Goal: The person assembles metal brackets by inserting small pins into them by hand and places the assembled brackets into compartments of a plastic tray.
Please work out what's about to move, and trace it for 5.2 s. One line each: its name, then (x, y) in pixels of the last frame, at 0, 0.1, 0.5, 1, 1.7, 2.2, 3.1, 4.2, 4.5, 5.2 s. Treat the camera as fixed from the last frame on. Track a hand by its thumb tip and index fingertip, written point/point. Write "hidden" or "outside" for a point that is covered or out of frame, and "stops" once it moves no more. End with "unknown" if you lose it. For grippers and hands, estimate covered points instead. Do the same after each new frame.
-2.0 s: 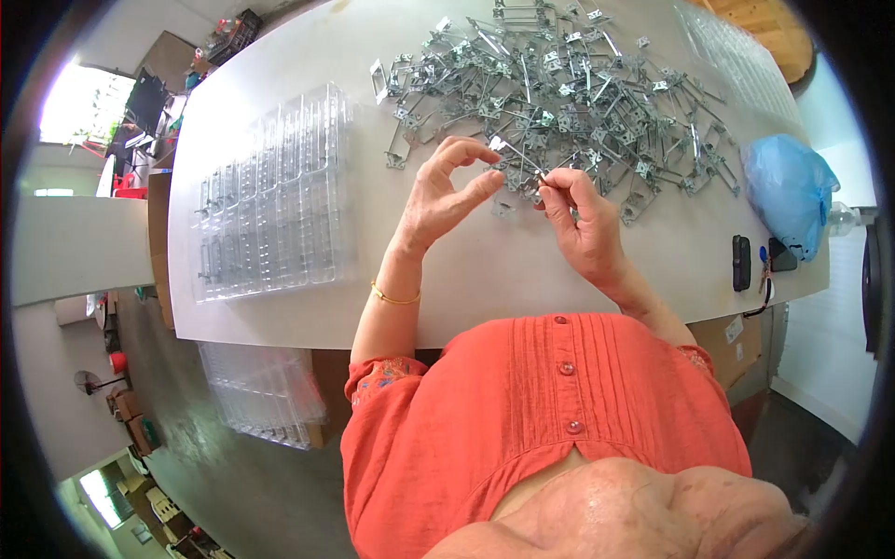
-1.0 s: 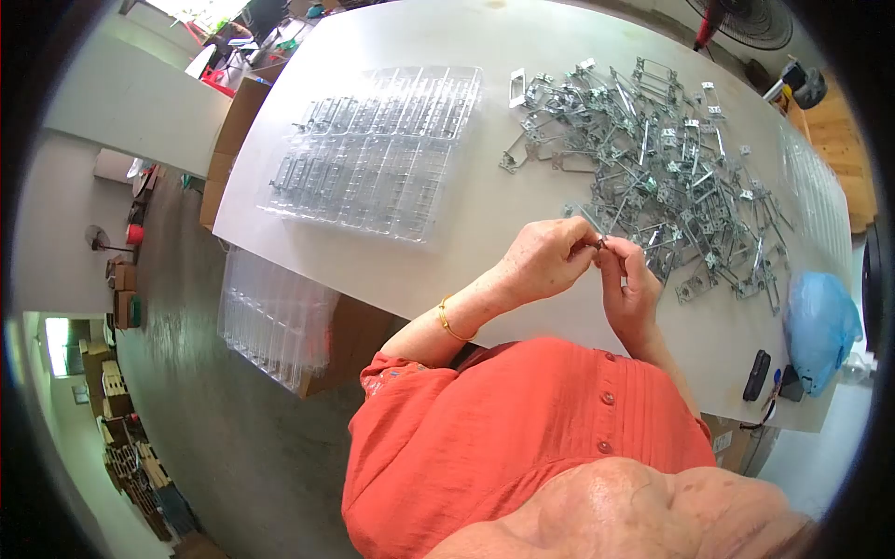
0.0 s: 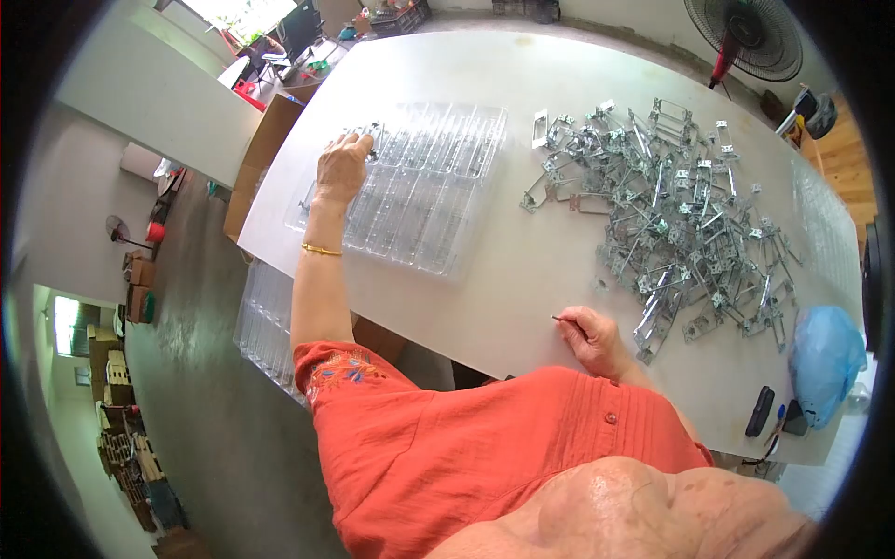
metal bracket: (540, 129) (540, 129) (540, 129) (540, 129) (540, 129) (540, 129) (540, 129) (540, 129) (540, 129) (573, 155)
left hand: (361, 148)/(366, 148) (359, 143)/(364, 142) (370, 140)/(378, 141) (371, 145)/(377, 145) (374, 144)/(377, 140) (573, 171)/(578, 162) (667, 426)/(703, 461) (542, 155)/(549, 161) (571, 129)/(567, 134) (548, 135)/(541, 135)

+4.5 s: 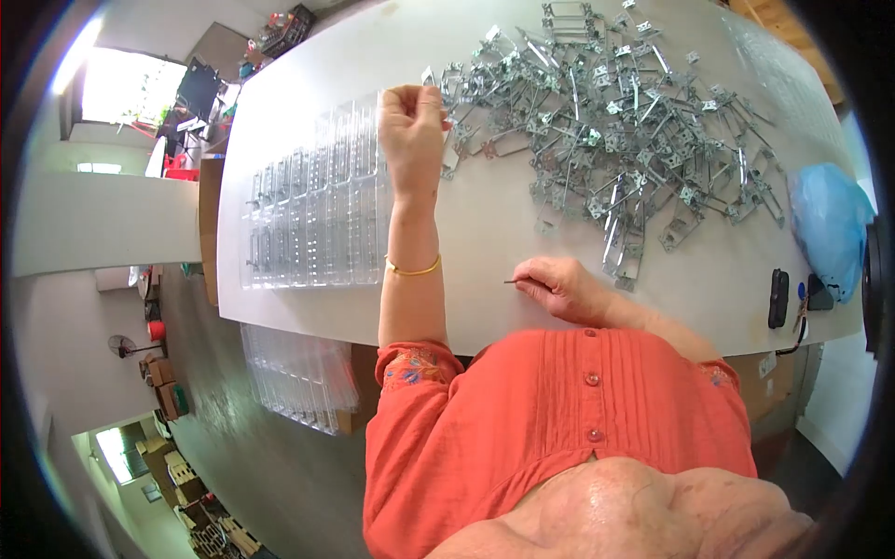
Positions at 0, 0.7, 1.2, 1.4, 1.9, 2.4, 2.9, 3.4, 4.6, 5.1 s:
metal bracket: (428, 80) (462, 99) (500, 123) (508, 158) (539, 196) (542, 205) (545, 216) (534, 224) (546, 224) (544, 232)
small dark metal pin: (512, 281) (515, 286) (514, 283) (516, 283) (577, 219) (580, 212) (584, 202) (567, 200) hidden hidden
left hand: (429, 86)/(431, 92) (436, 92)/(433, 95) (486, 110)/(499, 111) (493, 160)/(505, 151) (519, 217)/(522, 192) (520, 226)/(524, 195) (528, 236)/(529, 193) (518, 208)/(536, 221) (538, 236)/(542, 240) (543, 247)/(545, 247)
right hand: (524, 287)/(522, 279) (527, 293)/(523, 286) (527, 295)/(524, 285) (526, 294)/(523, 285) (584, 228)/(582, 218) (590, 218)/(588, 211) (585, 216)/(586, 213) (569, 218)/(569, 210) (571, 225)/(571, 207) (573, 222)/(573, 221)

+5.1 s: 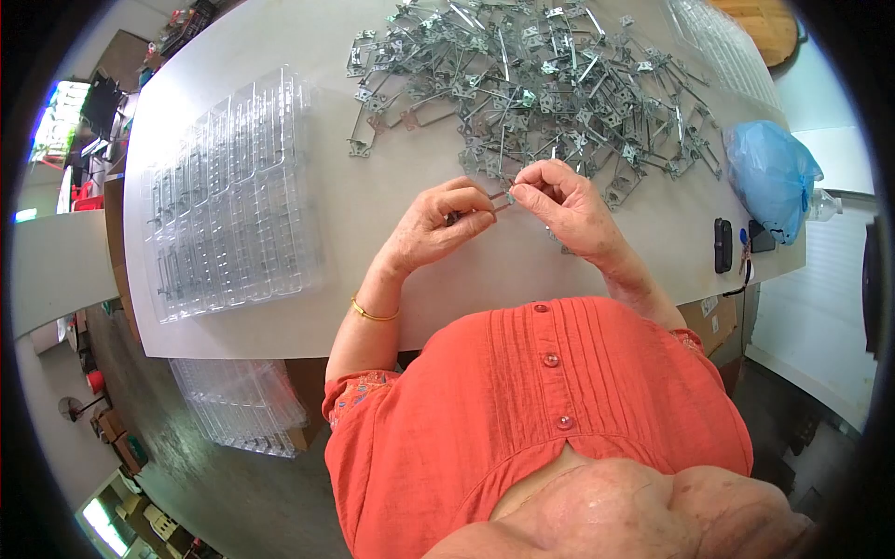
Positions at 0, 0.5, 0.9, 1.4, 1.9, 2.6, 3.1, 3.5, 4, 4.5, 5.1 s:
metal bracket: (488, 204) (468, 184) (472, 184) (487, 199) (497, 220) (480, 202) (477, 190) (475, 197) (494, 209) (504, 214) (520, 206)
small dark metal pin: hidden (518, 175) (507, 178) (508, 179) (527, 170) (531, 167) (502, 188) (509, 201) (508, 209) (536, 199) (560, 181)
left hand: (487, 221)/(488, 220) (445, 187)/(460, 193) (450, 188)/(462, 198) (472, 208)/(481, 215) (484, 230)/(486, 237) (465, 210)/(474, 221) (464, 197)/(472, 208) (467, 203)/(474, 210) (483, 213)/(485, 224) (495, 212)/(502, 208) outside
right hand: (520, 190)/(518, 189) (524, 179)/(518, 183) (516, 186)/(509, 187) (519, 185)/(509, 183) (528, 180)/(527, 194) (539, 171)/(535, 183) (509, 193)/(505, 201) (515, 200)/(512, 209) (521, 221)/(521, 214) (540, 212)/(540, 205) (566, 196)/(561, 191)

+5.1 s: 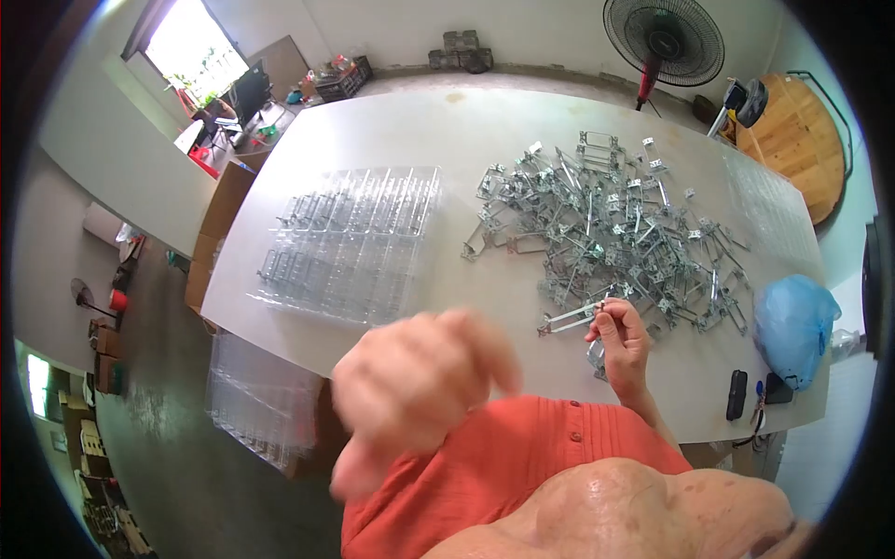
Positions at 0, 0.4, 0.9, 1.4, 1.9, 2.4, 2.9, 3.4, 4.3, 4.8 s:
metal bracket: (571, 319) (568, 325) (562, 325) (599, 317) (555, 295) (526, 281) (548, 295) (552, 295) (563, 338) (538, 305)
small dark metal pin: (601, 306) (596, 311) (590, 311) (584, 300) (578, 289) (568, 304) (559, 299) (561, 300) (583, 304) (567, 305)
left hand: (351, 479)/(426, 442) (332, 547)/(386, 501) (330, 540)/(382, 501) (447, 248)/(478, 232) (560, 316)/(563, 263) (522, 271)/(543, 269) (534, 282)/(547, 307) (541, 292)/(547, 312) (564, 352)/(553, 343) (524, 286)/(547, 315)
right hand: (603, 317)/(601, 314) (599, 321)/(596, 319) (592, 322)/(589, 320) (622, 292)/(613, 293) (596, 289)/(584, 289) (577, 305)/(569, 308) (569, 304)/(562, 309) (567, 306)/(565, 298) (591, 306)/(593, 318) (573, 319)/(568, 316)

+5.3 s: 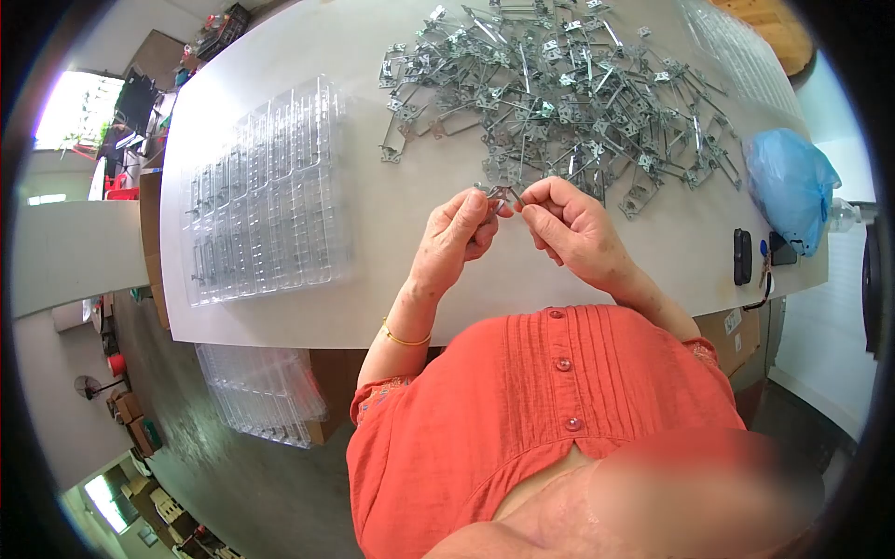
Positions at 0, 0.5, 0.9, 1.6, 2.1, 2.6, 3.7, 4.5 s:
metal bracket: (498, 197) (507, 211) (528, 239) (500, 204) (505, 207) (504, 219) (481, 219) (496, 230)
small dark metal pin: (516, 197) (524, 210) (538, 228) (513, 214) (516, 212) (521, 218) (544, 196) (520, 204)
left hand: (473, 191)/(503, 212) (505, 219)/(513, 228) (523, 247)/(517, 248) (480, 197)/(506, 223) (497, 210)/(506, 227) (512, 230)/(500, 228) (503, 236)/(473, 208) (511, 244)/(492, 224)
right hand: (531, 209)/(521, 211) (531, 208)/(519, 206) (536, 205)/(537, 219) (527, 224)/(519, 226) (523, 217)/(519, 227) (524, 217)/(520, 231) (550, 207)/(539, 211) (525, 220)/(524, 213)

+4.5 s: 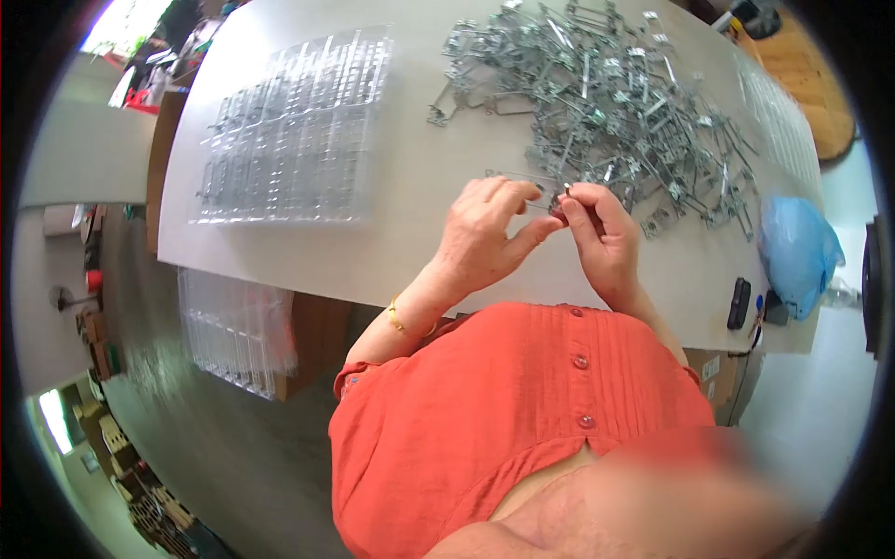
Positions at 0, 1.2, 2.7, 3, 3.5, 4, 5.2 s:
metal bracket: (544, 204) (253, 175) (243, 174) stops
metal bracket: hidden hidden hidden hidden (493, 28) (485, 29) (541, 179)
small dark metal pin: (566, 190) (509, 235) (511, 232) (513, 234) (516, 235) (515, 235) (562, 205)
left hand: (549, 224)/(537, 200) (237, 197)/(243, 190) (301, 161)/(306, 147) (468, 129)/(469, 114) (490, 52)/(491, 27) (492, 58)/(496, 36) (500, 137)/(547, 144)
right hand: (567, 206)/(567, 199) (515, 243)/(510, 243) (516, 242)/(511, 244) (520, 243)/(515, 244) (525, 244)/(518, 248) (525, 244)/(518, 247) (569, 216)/(555, 217)

